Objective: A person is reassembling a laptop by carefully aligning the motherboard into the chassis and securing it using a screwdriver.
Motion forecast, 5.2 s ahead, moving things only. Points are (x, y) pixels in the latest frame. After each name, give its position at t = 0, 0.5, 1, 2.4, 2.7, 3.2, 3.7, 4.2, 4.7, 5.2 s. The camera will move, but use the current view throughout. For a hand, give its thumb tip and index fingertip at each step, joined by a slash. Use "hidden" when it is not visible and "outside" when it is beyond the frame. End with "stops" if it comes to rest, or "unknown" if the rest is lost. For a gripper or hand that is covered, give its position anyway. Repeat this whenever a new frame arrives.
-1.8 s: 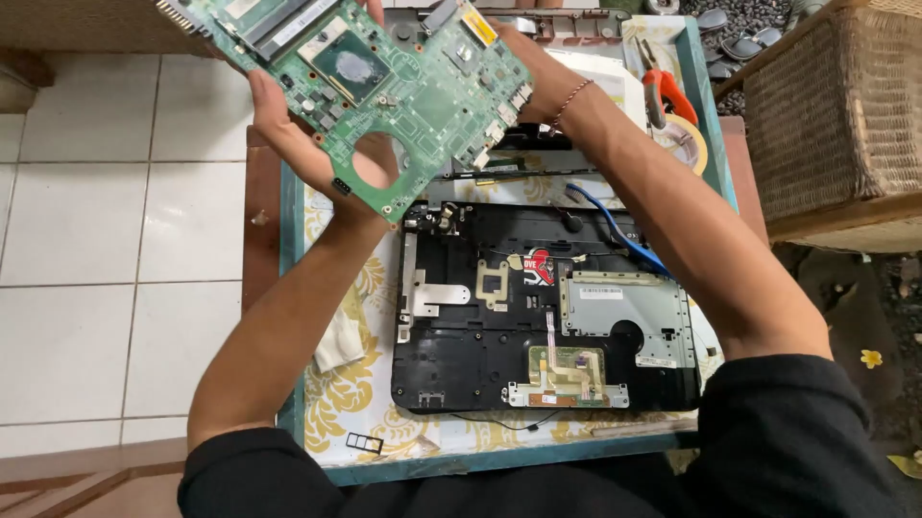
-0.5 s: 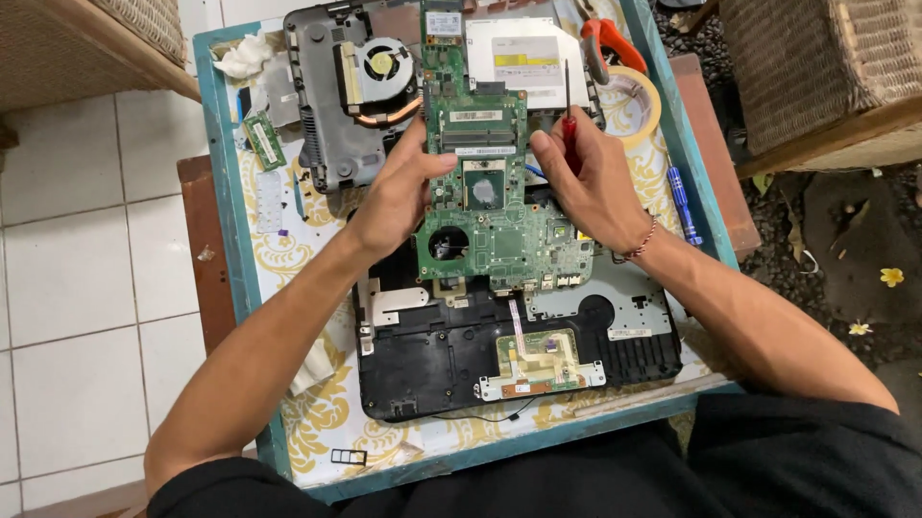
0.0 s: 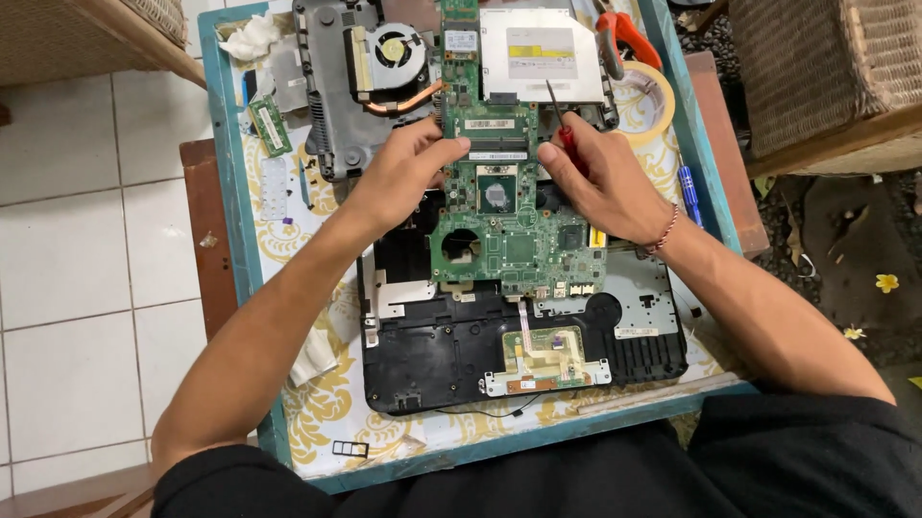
red-handled screwdriver: (563, 129) (554, 141) (563, 128) (580, 116) (582, 113) (582, 106) (584, 98) (568, 102) (547, 121) (571, 102)
left hand: (469, 138)/(446, 164) (461, 156)/(452, 156) (461, 166)/(450, 127) (463, 155)/(475, 136) (462, 151)/(478, 140) (463, 154)/(474, 140) (467, 149)/(475, 137) (481, 173)/(466, 162) (480, 192)/(472, 183) (468, 179)/(466, 174)
right hand: (544, 147)/(563, 166) (543, 149)/(568, 177) (558, 136)/(578, 163) (565, 120)/(563, 128) (569, 118)/(562, 128) (569, 116)/(576, 124) (576, 109)/(579, 121) (586, 117)/(551, 113) (573, 124)/(538, 114) (582, 109)/(588, 127)

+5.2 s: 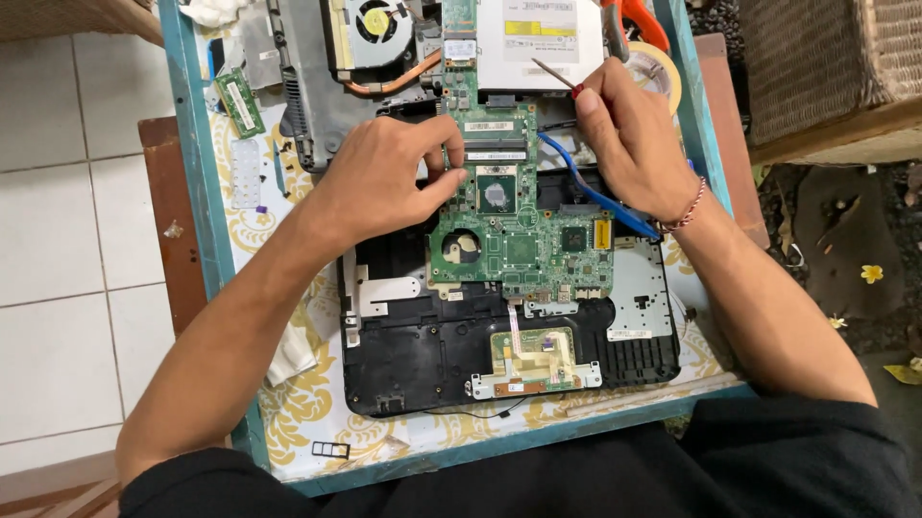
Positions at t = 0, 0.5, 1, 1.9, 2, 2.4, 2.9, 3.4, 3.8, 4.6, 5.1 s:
red-handled screwdriver: (573, 88) (571, 96) (568, 97) (590, 70) (580, 73) (577, 58) stops
blue toothbrush: (591, 193) (591, 193) (591, 193) (591, 193) (591, 193) (591, 193) (591, 193) (586, 196) (598, 147) (566, 147) (559, 145)
left hand: (458, 171)/(456, 165) (439, 194)/(449, 201) (437, 191)/(448, 198) (439, 160)/(438, 151) (444, 162)/(439, 150) (443, 162)/(440, 151) (447, 163)/(443, 149) (446, 163)/(439, 152) (443, 163)/(438, 151) (445, 164)/(436, 145) (450, 169)/(438, 149)
right hand: (587, 98)/(592, 117) (587, 103)/(588, 123) (581, 106)/(588, 119) (591, 74)/(604, 69) (585, 75)/(596, 66) (576, 60)/(592, 57) (604, 59)/(617, 60) (555, 173)/(588, 179) (599, 160)/(623, 170) (566, 157)/(575, 145) (567, 158)/(569, 145)

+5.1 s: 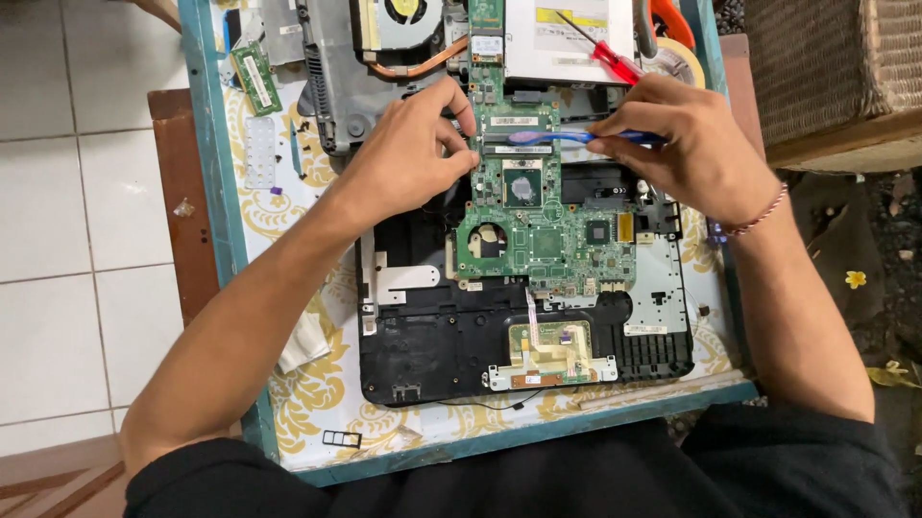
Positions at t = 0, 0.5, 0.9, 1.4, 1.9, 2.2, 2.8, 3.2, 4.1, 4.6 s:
blue toothbrush: (588, 137) (563, 143) (568, 144) (589, 133) (591, 124) (597, 123) (590, 124) (602, 122) (589, 124) (566, 133)
right hand: (596, 150)/(598, 137) (580, 154)/(565, 141) (577, 153)/(589, 144) (602, 145)/(605, 132) (604, 134)/(606, 121) (610, 132)/(610, 118) (598, 128)/(621, 129) (610, 109)/(630, 120) (596, 111)/(618, 105) (571, 123)/(592, 123)

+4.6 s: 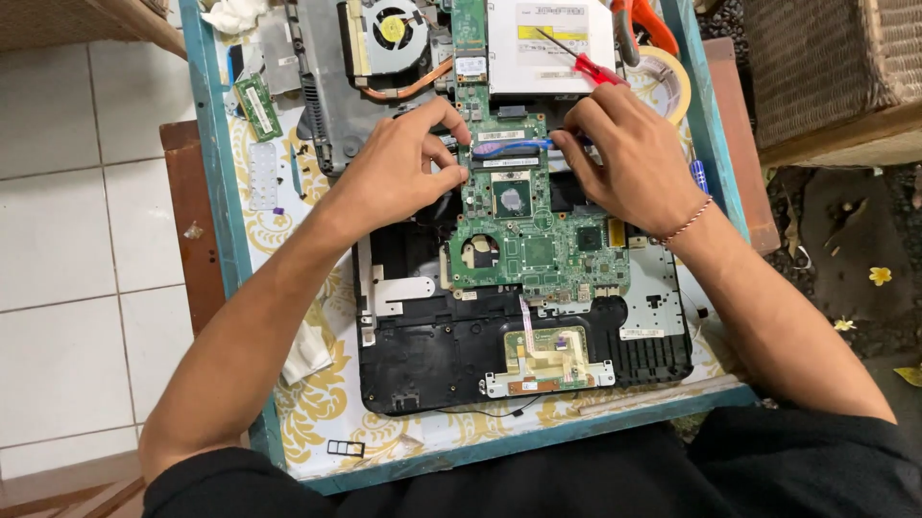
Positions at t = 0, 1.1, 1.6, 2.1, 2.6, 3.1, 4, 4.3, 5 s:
blue toothbrush: (549, 144) (591, 134) (592, 135) (600, 121) (607, 114) (583, 111) (544, 132) (551, 126) (539, 141)
left hand: (465, 174)/(462, 147) (463, 175)/(467, 146) (465, 175)/(467, 147) (466, 175)/(467, 146) (466, 175)/(467, 143) (466, 175)/(457, 140) (467, 175)/(454, 112) stops
right hand: (554, 134)/(574, 133) (615, 118)/(621, 120) (612, 123)/(622, 123) (622, 101)/(634, 104) (631, 98)/(645, 99) (598, 99)/(610, 105) (551, 132)/(567, 127) (553, 127)/(571, 120) (544, 140)/(559, 131)

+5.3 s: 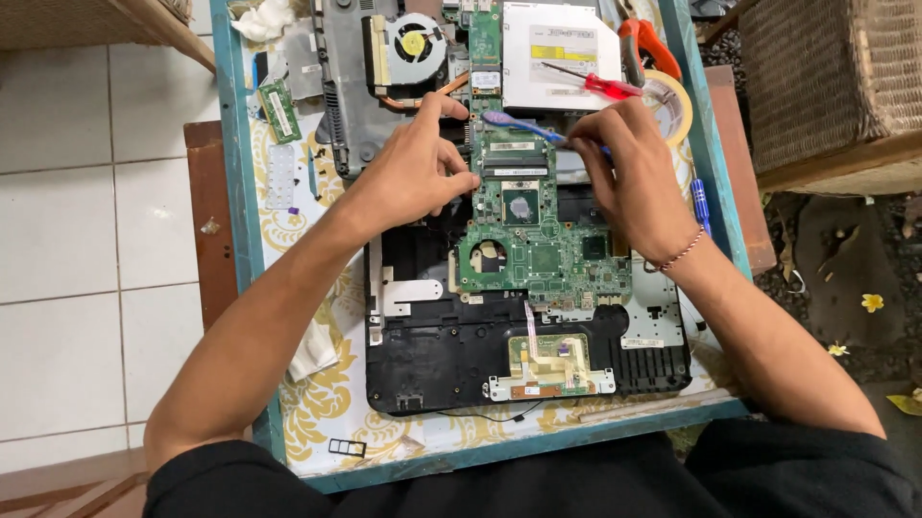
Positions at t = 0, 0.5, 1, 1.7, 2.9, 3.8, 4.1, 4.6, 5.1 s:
blue toothbrush: (559, 140) (555, 142) (549, 141) (542, 156) (553, 145) (542, 153) (537, 158) (527, 131) (540, 131)
right hand: (575, 140)/(572, 135) (576, 154)/(561, 143) (573, 152)/(561, 149) (564, 168)/(554, 163) (572, 158)/(563, 153) (566, 165)/(554, 166) (559, 172)/(549, 171) (549, 147)/(537, 141) (557, 146)/(547, 129)

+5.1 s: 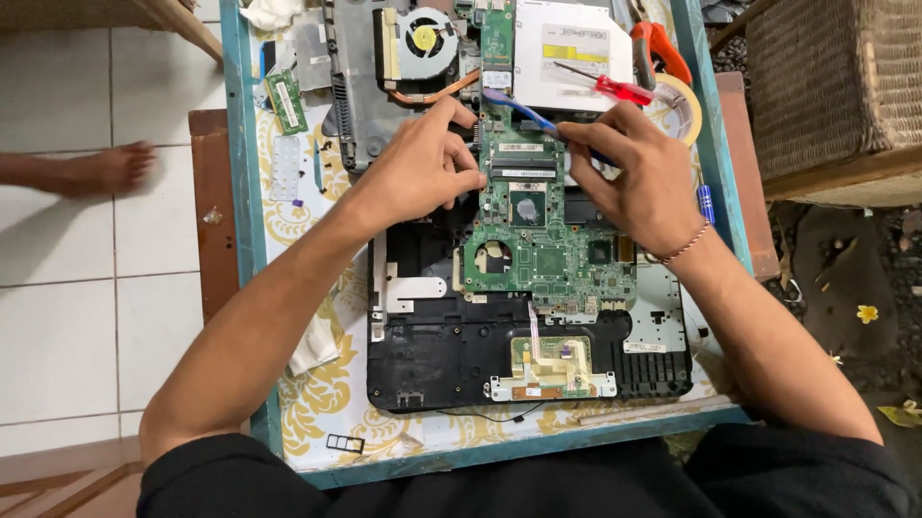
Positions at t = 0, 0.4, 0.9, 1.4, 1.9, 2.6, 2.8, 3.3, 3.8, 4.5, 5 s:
blue toothbrush: (552, 129) (552, 141) (554, 151) (558, 153) (558, 142) (549, 149) (553, 152) (548, 155) (547, 138) (551, 137) (586, 106)
right hand: (569, 146)/(559, 128) (568, 155)/(560, 144) (567, 168)/(562, 154) (577, 170)/(569, 159) (574, 156)/(568, 143) (564, 168)/(559, 154) (567, 168)/(563, 159) (561, 174)/(559, 166) (561, 156)/(558, 146) (561, 157)/(563, 149) (601, 124)/(602, 110)

